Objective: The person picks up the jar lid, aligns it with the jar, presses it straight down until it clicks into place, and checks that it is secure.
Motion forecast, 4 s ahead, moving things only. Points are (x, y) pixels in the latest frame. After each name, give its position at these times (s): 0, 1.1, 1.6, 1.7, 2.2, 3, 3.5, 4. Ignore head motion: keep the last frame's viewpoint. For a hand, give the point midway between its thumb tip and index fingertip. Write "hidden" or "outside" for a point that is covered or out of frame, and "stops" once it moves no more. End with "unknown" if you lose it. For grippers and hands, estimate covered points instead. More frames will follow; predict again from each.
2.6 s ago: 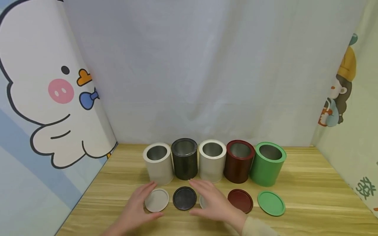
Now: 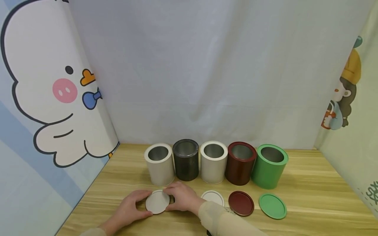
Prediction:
white round lid: (158, 201) (160, 195) (161, 193) (162, 192) (164, 188) (165, 178) (164, 171) (162, 166)
left hand: (154, 198) (154, 191) (156, 188) (156, 188) (158, 185) (159, 175) (157, 169) (156, 164)
right hand: (164, 195) (166, 188) (168, 186) (169, 186) (171, 183) (172, 174) (171, 167) (169, 162)

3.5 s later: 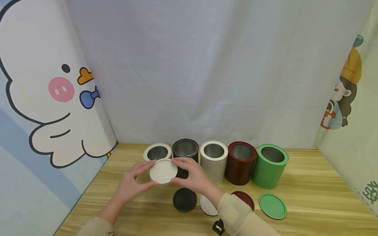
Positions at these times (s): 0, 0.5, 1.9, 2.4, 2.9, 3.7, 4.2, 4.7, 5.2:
white round lid: (164, 171) (162, 166) (158, 152) stops
left hand: (157, 169) (155, 164) (152, 150) stops
right hand: (170, 167) (169, 162) (165, 149) (164, 149) (163, 150) (163, 150) (161, 150) (162, 156) (162, 156)

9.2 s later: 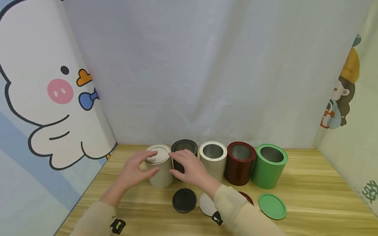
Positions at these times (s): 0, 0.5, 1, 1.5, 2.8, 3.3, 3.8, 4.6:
left hand: (157, 158) (163, 168) (171, 181) (176, 189) (177, 196) stops
right hand: (168, 160) (178, 167) (184, 178) (188, 185) (188, 194) stops

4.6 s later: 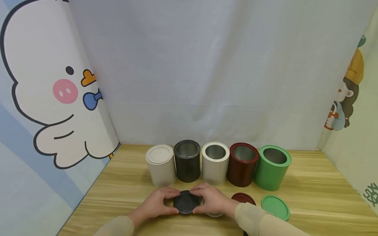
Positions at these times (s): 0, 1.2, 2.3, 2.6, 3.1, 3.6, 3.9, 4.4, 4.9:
black round lid: (186, 202) (188, 189) (189, 169) (189, 164) (189, 155) (189, 150) stops
left hand: (178, 197) (179, 183) (180, 166) (180, 161) (181, 153) (181, 149) (181, 146) stops
right hand: (189, 196) (192, 183) (193, 165) (193, 161) (193, 152) (193, 148) (192, 146) (191, 144) (189, 145)

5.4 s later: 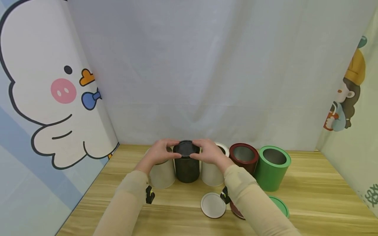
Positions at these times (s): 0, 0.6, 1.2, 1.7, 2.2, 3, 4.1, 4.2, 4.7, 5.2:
left hand: (179, 147) (179, 146) (179, 148) (180, 149) (180, 148) (180, 148) (186, 149) (187, 150) (190, 159) (196, 173)
right hand: (189, 146) (189, 146) (188, 147) (188, 147) (188, 147) (188, 147) (196, 152) (198, 153) (206, 161) (212, 169)

